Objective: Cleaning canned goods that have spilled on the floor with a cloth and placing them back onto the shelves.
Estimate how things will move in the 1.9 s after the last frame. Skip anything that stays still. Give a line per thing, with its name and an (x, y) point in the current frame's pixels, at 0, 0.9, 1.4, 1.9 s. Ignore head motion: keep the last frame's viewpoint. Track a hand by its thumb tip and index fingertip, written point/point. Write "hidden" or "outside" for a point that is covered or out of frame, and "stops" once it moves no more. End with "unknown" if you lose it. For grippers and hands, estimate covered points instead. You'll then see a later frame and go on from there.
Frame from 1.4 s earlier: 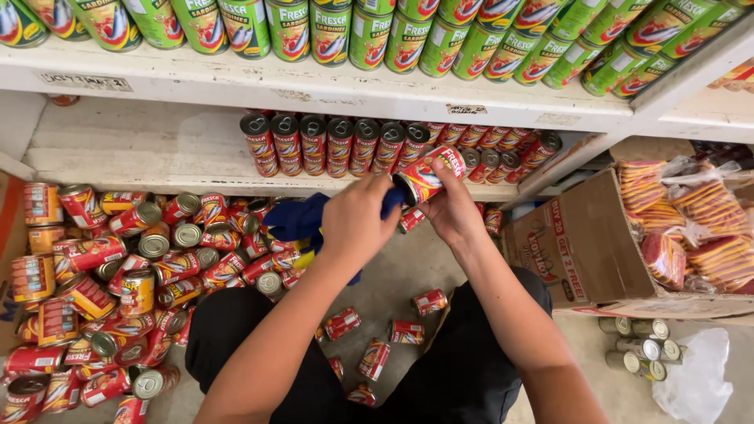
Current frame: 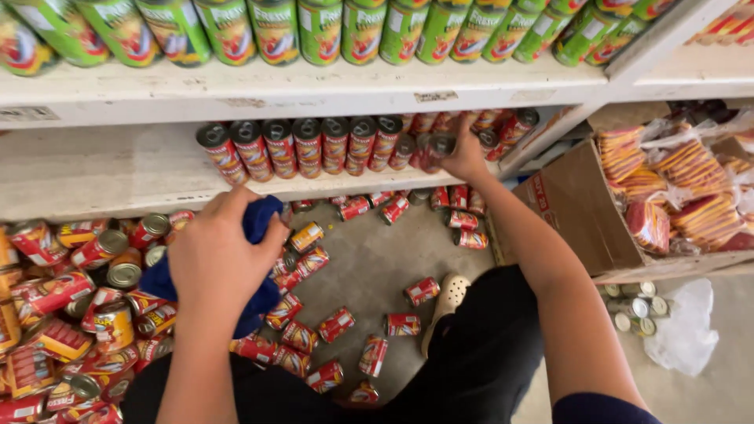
red sardine can: (437, 152) (404, 134) (401, 133) (399, 140)
blue cloth: (242, 261) (232, 258) (236, 260) (202, 301)
left hand: (276, 223)/(258, 211) (262, 223)/(245, 212) (272, 226)/(253, 213) (304, 288)/(298, 267)
right hand: (425, 162)/(453, 124) (398, 145)/(412, 120) (396, 144)/(411, 114) (336, 243)/(325, 242)

